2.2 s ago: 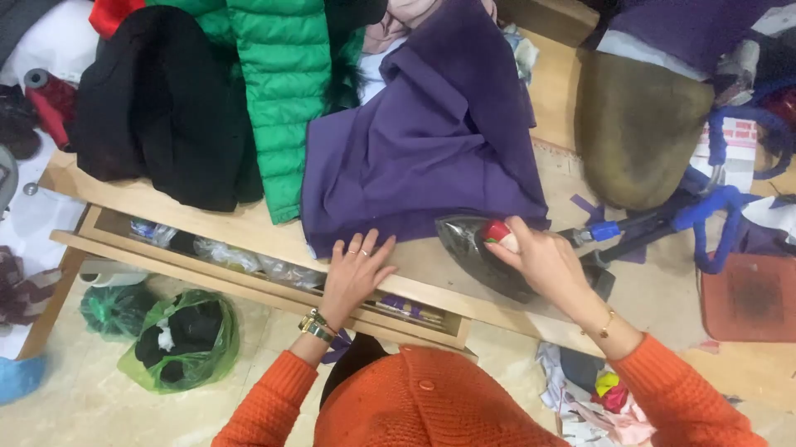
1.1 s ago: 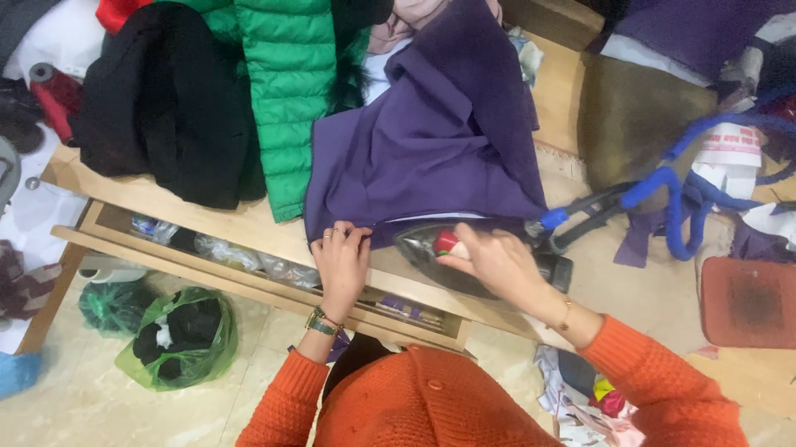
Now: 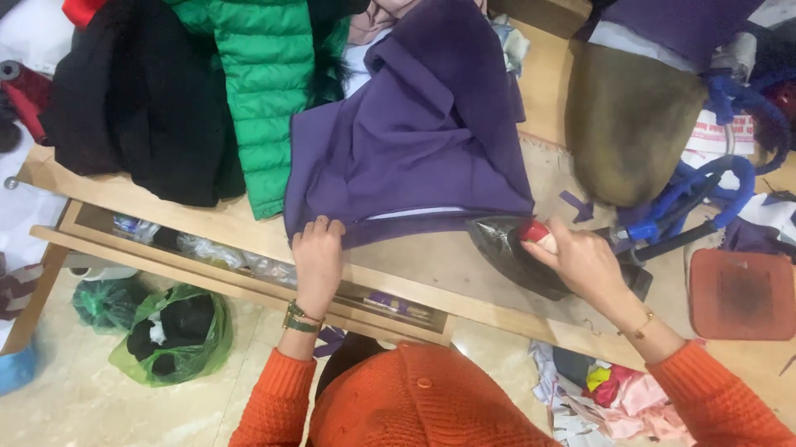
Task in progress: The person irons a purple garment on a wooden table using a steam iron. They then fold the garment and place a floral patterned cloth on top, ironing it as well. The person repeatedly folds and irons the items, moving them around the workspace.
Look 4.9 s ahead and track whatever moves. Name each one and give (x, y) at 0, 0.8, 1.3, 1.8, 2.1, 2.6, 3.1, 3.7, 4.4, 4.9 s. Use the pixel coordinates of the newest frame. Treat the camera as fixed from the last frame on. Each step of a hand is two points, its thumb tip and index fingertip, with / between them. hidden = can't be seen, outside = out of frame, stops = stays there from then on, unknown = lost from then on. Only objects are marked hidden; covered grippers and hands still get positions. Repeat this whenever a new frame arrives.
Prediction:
steam iron with red handle: (547, 258) (611, 280) (649, 293) (649, 293) (649, 293) (641, 295) (526, 246) (499, 239) (498, 241) (470, 243)
purple velvet garment: (413, 139) (420, 142) (420, 142) (434, 135) (438, 126) stops
left hand: (334, 231)/(340, 237) (439, 268)/(431, 233) (433, 267)/(421, 232) (437, 259)/(424, 226) (452, 256)/(440, 218) (438, 256)/(421, 222) (428, 259)/(415, 226) (408, 260)/(397, 228) (393, 236)/(390, 223) (372, 235)/(382, 226)
right hand: (529, 249)/(553, 235) (595, 260)/(622, 255) (563, 185)/(580, 163) (552, 149)/(562, 134) (573, 153)/(602, 116) (637, 268)/(648, 248) (506, 240)/(513, 214) (483, 241)/(482, 212) (486, 243)/(485, 212) (447, 251)/(453, 225)

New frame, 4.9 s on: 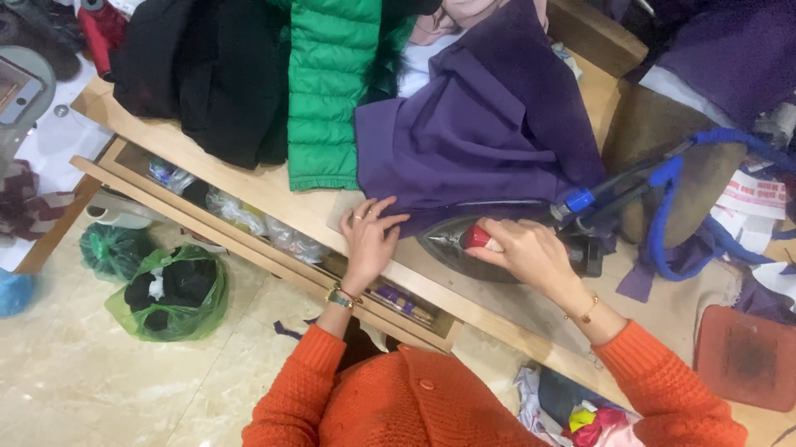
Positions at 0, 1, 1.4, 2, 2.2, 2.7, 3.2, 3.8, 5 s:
steam iron with red handle: (498, 250) (447, 250) (444, 246) (446, 246) (453, 243) (520, 265) (682, 337) (690, 337) (690, 337)
purple velvet garment: (483, 134) (483, 134) (483, 134) (483, 134) (483, 134) (483, 134) (483, 134) (479, 135) (475, 46)
left hand: (397, 228)/(408, 220) (351, 188)/(354, 168) (301, 205)/(294, 190) (313, 224)/(309, 210) (346, 240)/(346, 224) (409, 266)/(411, 230) (388, 240)/(414, 224) (409, 210)/(409, 208) unknown
right hand: (472, 254)/(482, 230) (417, 259)/(434, 233) (415, 259)/(435, 236) (415, 260)/(429, 235) (424, 252)/(439, 231) (495, 257)/(510, 243) (693, 307)/(694, 315) (520, 228)/(517, 213) (368, 97)/(375, 72)

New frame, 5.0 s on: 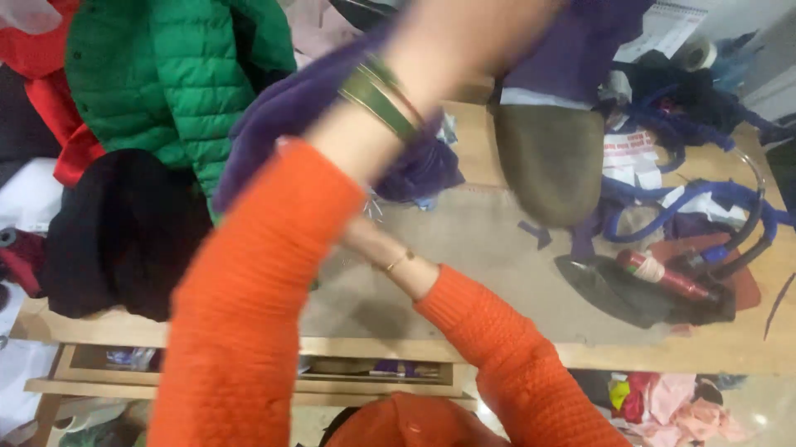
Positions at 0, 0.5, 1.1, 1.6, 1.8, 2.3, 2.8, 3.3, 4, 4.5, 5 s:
purple velvet garment: (361, 130) (414, 183) (416, 178) (399, 152) (405, 138) (389, 150) (459, 193) (426, 81) (431, 178) (429, 187) (429, 187)
olive tailor's pressing cushion: (550, 161) (551, 159) (533, 161) (474, 282) (455, 302) stops
right hand: (289, 210)/(287, 186) (581, 170)/(594, 172) (550, 144)/(562, 150) (488, 315)/(477, 314) (454, 354)/(447, 361) (488, 172)/(482, 168) (723, 147)/(722, 130) unknown

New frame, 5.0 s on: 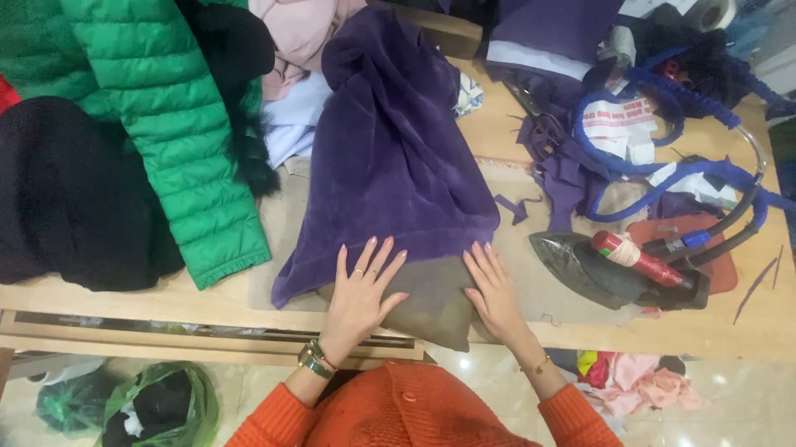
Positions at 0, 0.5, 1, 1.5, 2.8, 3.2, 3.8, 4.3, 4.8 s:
purple velvet garment: (392, 159) (392, 159) (397, 161) (394, 161) (399, 161) (399, 164) (395, 161) (388, 165) (378, 167)
left hand: (410, 294)/(407, 253) (436, 290)/(424, 249) (444, 302)/(439, 253) (445, 301)/(440, 252) (450, 283)/(437, 233) (451, 284)/(444, 236) (456, 275)/(444, 236) (293, 238)/(284, 239) (323, 206)/(321, 208)
right hand: (464, 288)/(462, 254) (468, 240)/(483, 212) (467, 183)/(467, 175) (453, 215)/(447, 200) (471, 235)/(476, 215) (470, 233)/(472, 228) (487, 236)/(493, 243) (406, 238)/(403, 234) (402, 241)/(403, 228)

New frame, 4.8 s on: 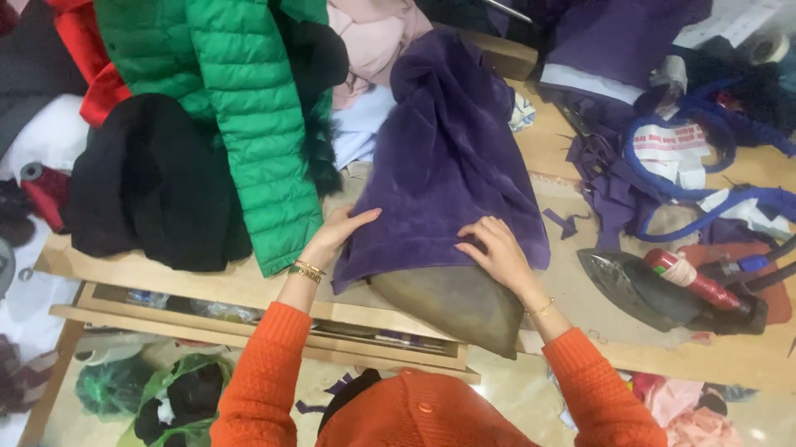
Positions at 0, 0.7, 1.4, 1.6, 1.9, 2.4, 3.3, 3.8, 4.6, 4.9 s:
left hand: (386, 208)/(380, 211) (366, 197)/(347, 193) (389, 228)/(389, 215) (414, 243)/(404, 216) (408, 241)/(402, 223) (405, 240)/(399, 218) (405, 245)/(379, 212) (403, 249)/(372, 205) (430, 282)/(427, 248) (433, 282)/(428, 248)
right hand: (458, 246)/(459, 234) (455, 243)/(458, 231) (457, 244)/(452, 230) (456, 244)/(453, 230) (454, 247)/(453, 229) (455, 238)/(457, 230) (456, 247)/(446, 245) (437, 241)/(443, 242) (437, 219)/(440, 216) (457, 205)/(457, 200)

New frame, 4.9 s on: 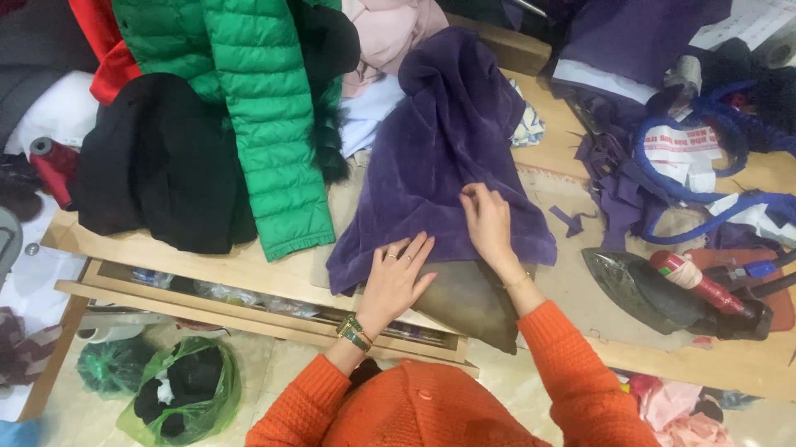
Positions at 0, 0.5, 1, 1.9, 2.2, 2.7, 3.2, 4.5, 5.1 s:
left hand: (436, 275)/(433, 241) (443, 239)/(438, 236) (443, 252)/(443, 234) (393, 260)/(391, 242) (393, 278)/(390, 251) (387, 256)/(389, 247) (389, 274)/(409, 254) (449, 267)/(453, 239) (415, 288)/(397, 252)
right hand: (463, 199)/(464, 194) (462, 235)/(464, 231) (476, 227)/(479, 230) (466, 237)/(468, 234) (465, 249)/(452, 243) (408, 244)/(411, 242) (478, 249)/(474, 224) (459, 247)/(456, 216) (455, 269)/(461, 237)

